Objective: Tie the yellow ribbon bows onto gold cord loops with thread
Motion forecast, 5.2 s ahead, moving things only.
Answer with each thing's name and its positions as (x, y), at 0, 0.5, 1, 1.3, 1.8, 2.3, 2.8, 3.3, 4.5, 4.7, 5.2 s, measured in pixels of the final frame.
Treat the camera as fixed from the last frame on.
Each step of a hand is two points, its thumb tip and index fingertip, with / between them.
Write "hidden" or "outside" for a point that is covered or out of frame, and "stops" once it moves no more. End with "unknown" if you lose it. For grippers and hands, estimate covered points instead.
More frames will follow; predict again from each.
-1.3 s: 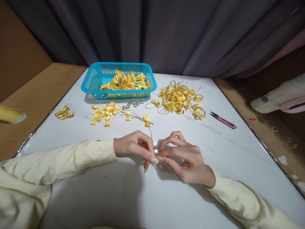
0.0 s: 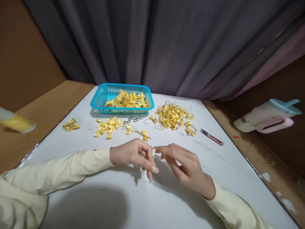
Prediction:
left hand: (158, 173)/(150, 168) (153, 149)/(143, 158) (157, 159)/(148, 161) (160, 161)/(147, 165) (152, 176)/(151, 184) (168, 174)/(154, 178) (165, 183)/(161, 191) (166, 171)/(160, 178) (143, 180)/(143, 179) (142, 175)/(144, 176) (143, 181)/(141, 180)
right hand: (169, 155)/(156, 152) (164, 155)/(160, 157) (156, 153)/(161, 156) (154, 156)/(156, 163) (152, 172)/(159, 175) (158, 168)/(162, 173) (159, 168)/(167, 182) (171, 153)/(174, 161) (150, 196)/(152, 169) (168, 216)/(163, 189) (206, 225)/(206, 216)

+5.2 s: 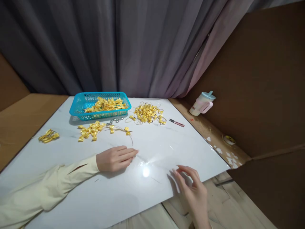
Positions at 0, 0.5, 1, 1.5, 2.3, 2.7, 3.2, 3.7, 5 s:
thin sewing needle: hidden hidden hidden hidden hidden (178, 185) (145, 152) (135, 147) (129, 149)
left hand: (130, 159)/(129, 161) (130, 158)/(129, 159) (129, 157)/(128, 159) (128, 157)/(128, 159) (129, 155)/(129, 157) (129, 155)/(132, 157) (129, 144)/(131, 146) (129, 144)/(131, 146) (129, 152)/(127, 156)
right hand: (175, 172)/(176, 169) (170, 169)/(178, 157) (167, 180)/(189, 162) (173, 181)/(199, 168) (172, 182)/(189, 171) (179, 184)/(177, 184) (149, 152)/(147, 157) (140, 146)/(135, 149) (129, 147)/(130, 152)

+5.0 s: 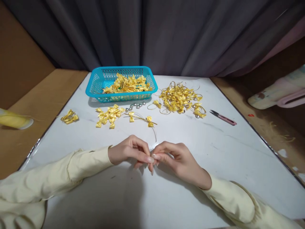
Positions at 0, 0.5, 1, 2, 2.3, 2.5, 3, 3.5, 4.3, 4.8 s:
thin sewing needle: (152, 156) (156, 144) (168, 140) (170, 153) (169, 152) (169, 152) (169, 152) (169, 153) stops
left hand: (152, 161)/(149, 165) (158, 150)/(154, 154) (170, 152)/(162, 159) (179, 169)/(169, 173) (170, 166)/(166, 175) (170, 167)/(166, 177) (171, 169)/(163, 175) (170, 168)/(165, 174) (173, 170)/(164, 172) (172, 167)/(166, 172)
right hand: (153, 155)/(154, 160) (158, 142)/(159, 148) (169, 138)/(171, 149) (178, 147)/(174, 165) (177, 148)/(175, 165) (177, 149)/(174, 166) (176, 148)/(172, 166) (176, 149)/(171, 168) (178, 149)/(172, 166) (179, 149)/(174, 167)

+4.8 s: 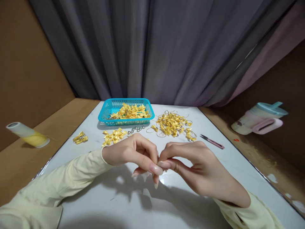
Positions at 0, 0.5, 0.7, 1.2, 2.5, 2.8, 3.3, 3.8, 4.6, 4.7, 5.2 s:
thin sewing needle: (158, 163) (158, 162) (158, 162) (158, 162) (160, 158) (160, 158) (160, 157) (161, 156) (161, 155) stops
left hand: (158, 171)/(155, 175) (159, 171)/(155, 174) (159, 170)/(155, 174) (159, 170)/(153, 173) (159, 164)/(157, 167) (159, 164)/(157, 167) (161, 164)/(158, 167) (161, 164)/(158, 164) (157, 156)/(160, 161) (157, 156)/(160, 161) (156, 154)/(158, 158)
right hand: (163, 160)/(160, 172) (164, 159)/(160, 171) (165, 159)/(160, 172) (165, 158)/(161, 171) (167, 156)/(162, 166) (167, 157)/(163, 167) (165, 156)/(163, 166) (166, 153)/(165, 164) (167, 152)/(165, 162) stops

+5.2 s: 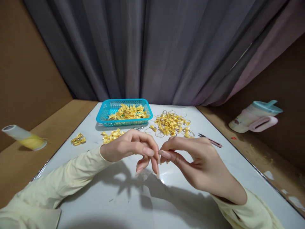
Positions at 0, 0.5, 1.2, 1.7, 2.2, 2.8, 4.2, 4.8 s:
thin sewing needle: (159, 153) (159, 153) (159, 153) (160, 152) (160, 151) (160, 150) (160, 151) (162, 146)
left hand: (154, 153)/(156, 157) (156, 153)/(157, 158) (156, 152)/(156, 157) (157, 153)/(157, 157) (158, 149)/(157, 154) stops
right hand: (164, 150)/(163, 160) (165, 150)/(162, 161) (170, 150)/(163, 161) (171, 151)/(166, 162) (170, 149)/(165, 159) (173, 154)/(161, 158) (171, 153)/(161, 159) (171, 144)/(165, 150)

